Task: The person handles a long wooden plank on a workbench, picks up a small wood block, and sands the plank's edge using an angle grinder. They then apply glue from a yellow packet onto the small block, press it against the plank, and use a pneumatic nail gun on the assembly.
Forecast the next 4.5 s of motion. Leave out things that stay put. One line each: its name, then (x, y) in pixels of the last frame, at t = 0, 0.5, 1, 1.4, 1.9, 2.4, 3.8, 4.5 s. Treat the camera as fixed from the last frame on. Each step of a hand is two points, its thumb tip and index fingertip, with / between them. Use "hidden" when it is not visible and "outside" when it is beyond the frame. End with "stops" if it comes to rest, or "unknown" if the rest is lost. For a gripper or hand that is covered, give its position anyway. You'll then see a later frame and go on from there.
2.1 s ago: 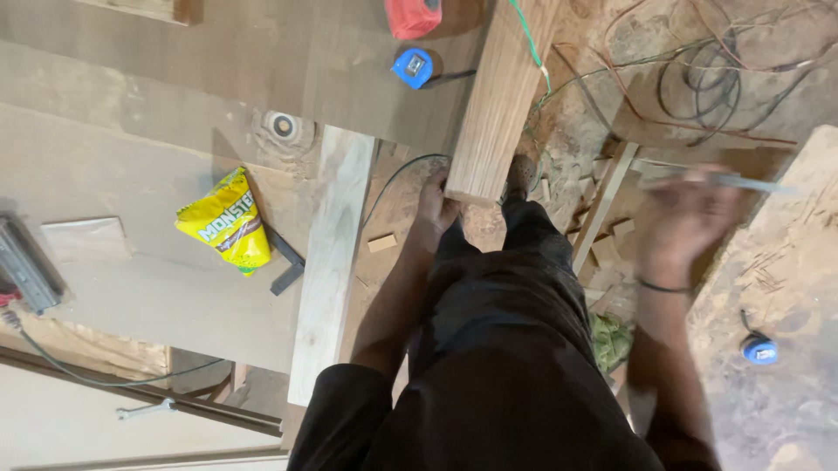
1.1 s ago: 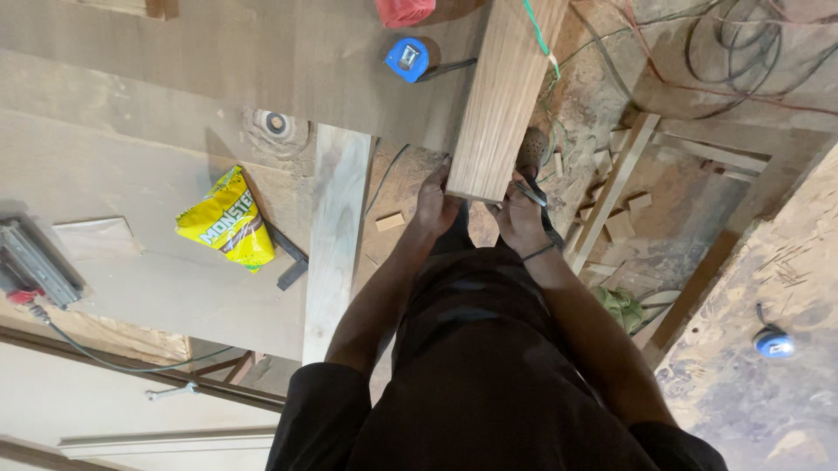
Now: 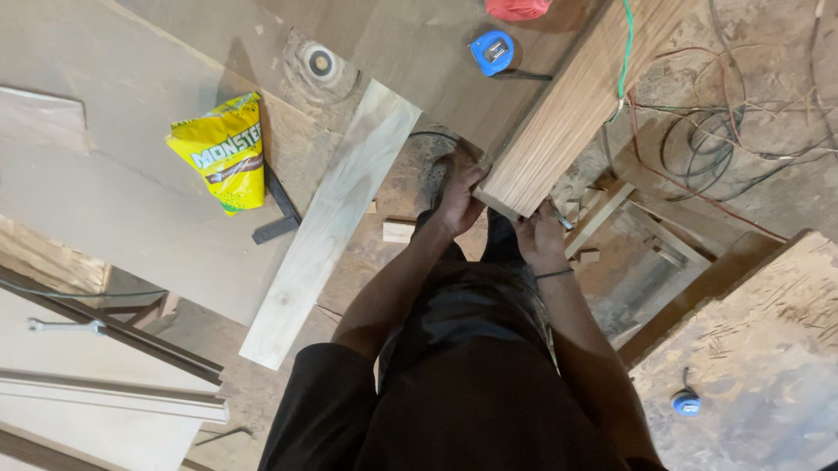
small wood block: (498, 207) (506, 213) (506, 211) (493, 211) (468, 208) (468, 205) (475, 158) (571, 181)
teal pencil: (559, 217) (574, 217) (571, 223) (558, 242) (560, 270) (583, 265) (552, 169) (609, 145)
left hand: (487, 157)/(501, 157) (505, 189)/(506, 161) (504, 188)/(504, 162) (480, 185)/(498, 172) (451, 176)/(464, 159) (454, 174)/(465, 156) (427, 131)/(434, 120) (538, 154)/(532, 147)
right hand: (543, 180)/(531, 173) (550, 189)/(538, 179) (561, 196)/(554, 188) (559, 226)/(545, 218) (560, 256)/(546, 248) (585, 250)/(571, 242) (532, 167)/(526, 148) (581, 148)/(565, 145)

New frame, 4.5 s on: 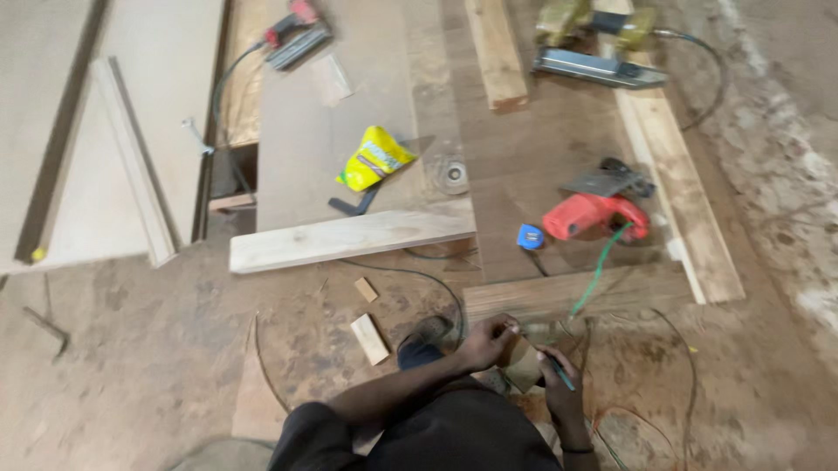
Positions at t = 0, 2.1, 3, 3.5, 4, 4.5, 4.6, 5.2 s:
small wood block: (520, 362) (703, 281) (704, 270) (688, 264) stops
angle grinder: hidden hidden outside outside outside outside outside (829, 220)
left hand: (515, 330)/(516, 327) (694, 301)/(679, 252) (699, 294)/(672, 248) (732, 292)/(716, 261) outside/(810, 325) outside outside outside

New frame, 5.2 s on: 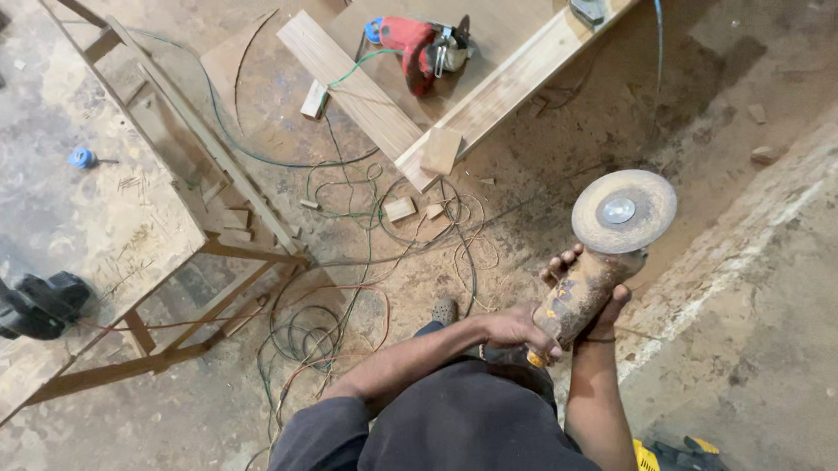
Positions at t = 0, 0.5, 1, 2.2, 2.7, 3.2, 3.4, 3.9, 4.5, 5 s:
small wood block: (441, 150) (441, 150) (441, 150) (457, 165) (462, 166) (464, 169) (463, 168) (464, 168) (470, 164) (472, 168)
angle grinder: (587, 277) (611, 247) (604, 266) (594, 360) (535, 285) (498, 271) (497, 267) (516, 284) (462, 297) (458, 299)
left hand: (554, 350)/(558, 326) (539, 281)/(539, 273) (506, 270)/(501, 273) (475, 156)/(469, 146) (468, 153)/(467, 150) (471, 154)/(468, 150) (471, 154)/(468, 149) (470, 152)/(468, 151) (472, 146)/(472, 145) (479, 146)/(477, 145)
right hand: (622, 290)/(579, 250) (626, 238)/(610, 220) (612, 240)/(608, 235) (595, 329)/(607, 323) (514, 278)/(523, 268) (481, 266)/(498, 247) (479, 261)/(494, 241) (495, 276)/(500, 266) (472, 265)/(455, 257) (464, 264)/(444, 254)

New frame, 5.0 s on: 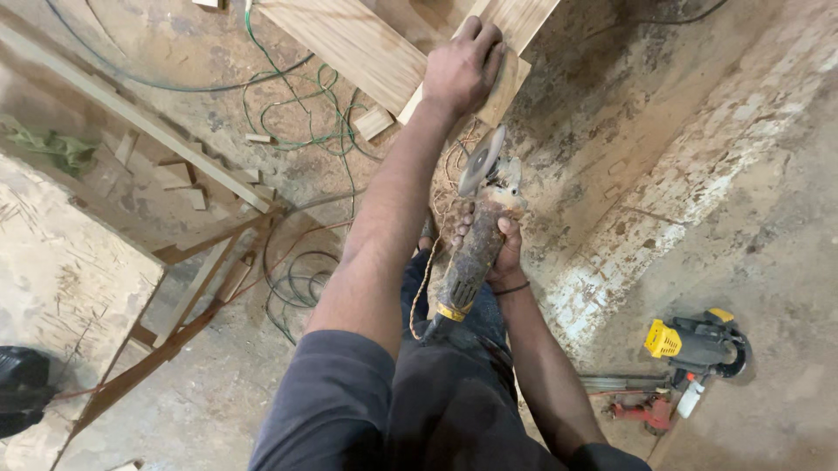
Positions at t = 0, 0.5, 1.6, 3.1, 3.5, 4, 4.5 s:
angle grinder: (481, 238) (483, 232) (511, 171) (492, 203) (514, 173) (534, 191) (526, 173)
left hand: (504, 44)/(497, 41) (508, 47)/(501, 41) (503, 50)/(499, 44) (506, 50)/(501, 44) (503, 51)/(498, 45) (499, 58)/(488, 55) (495, 60)/(486, 53)
right hand: (503, 220)/(469, 207) (505, 213)/(473, 201) (535, 150)/(504, 142) (518, 184)/(487, 176) (535, 157)/(509, 149) (518, 221)/(524, 202) (515, 202)/(524, 171)

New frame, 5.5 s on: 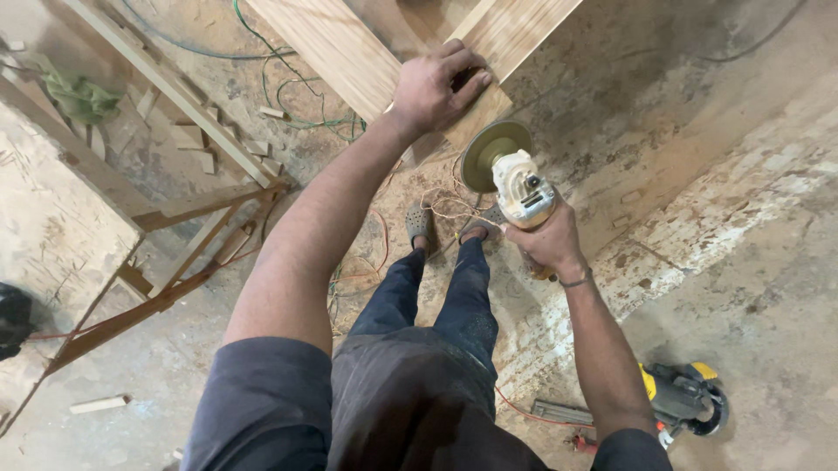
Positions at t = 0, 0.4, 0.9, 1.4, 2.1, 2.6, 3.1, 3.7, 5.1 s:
angle grinder: (521, 191) (534, 180) (534, 174) (538, 171) (512, 203) (512, 192) (518, 185) (546, 185) (541, 174)
right hand: (504, 224)/(522, 193) (514, 216)/(531, 183) (518, 211)/(534, 179) (520, 209)/(535, 174) (500, 233)/(518, 200) (501, 224)/(520, 186) (508, 219)/(527, 186) (527, 219)/(545, 187) (528, 210)/(548, 174)

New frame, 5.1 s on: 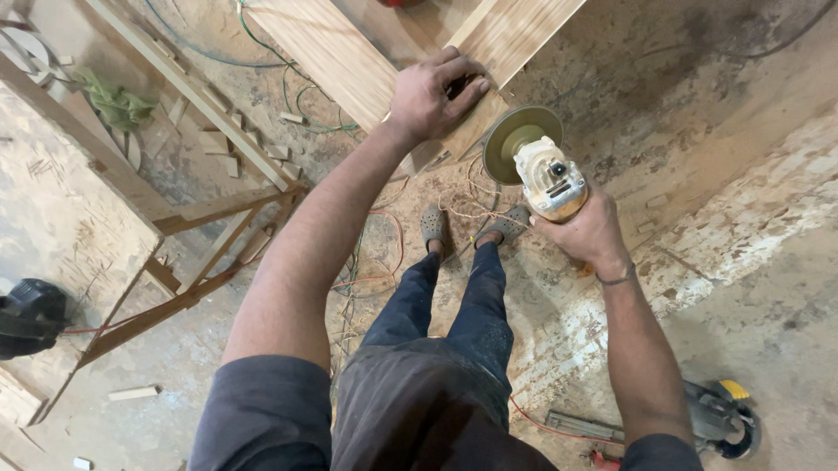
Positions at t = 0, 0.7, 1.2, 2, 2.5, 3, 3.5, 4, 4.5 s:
angle grinder: (547, 181) (533, 191) (534, 189) (524, 199) (514, 208) (540, 181) (568, 172) (541, 180) (556, 170)
right hand: (533, 218)/(555, 181) (524, 226)/(544, 188) (529, 225)/(549, 186) (516, 236)/(536, 197) (509, 242)/(531, 202) (528, 221)/(550, 184) (550, 214)/(565, 182) (534, 218)/(553, 182) (546, 209)/(563, 169)

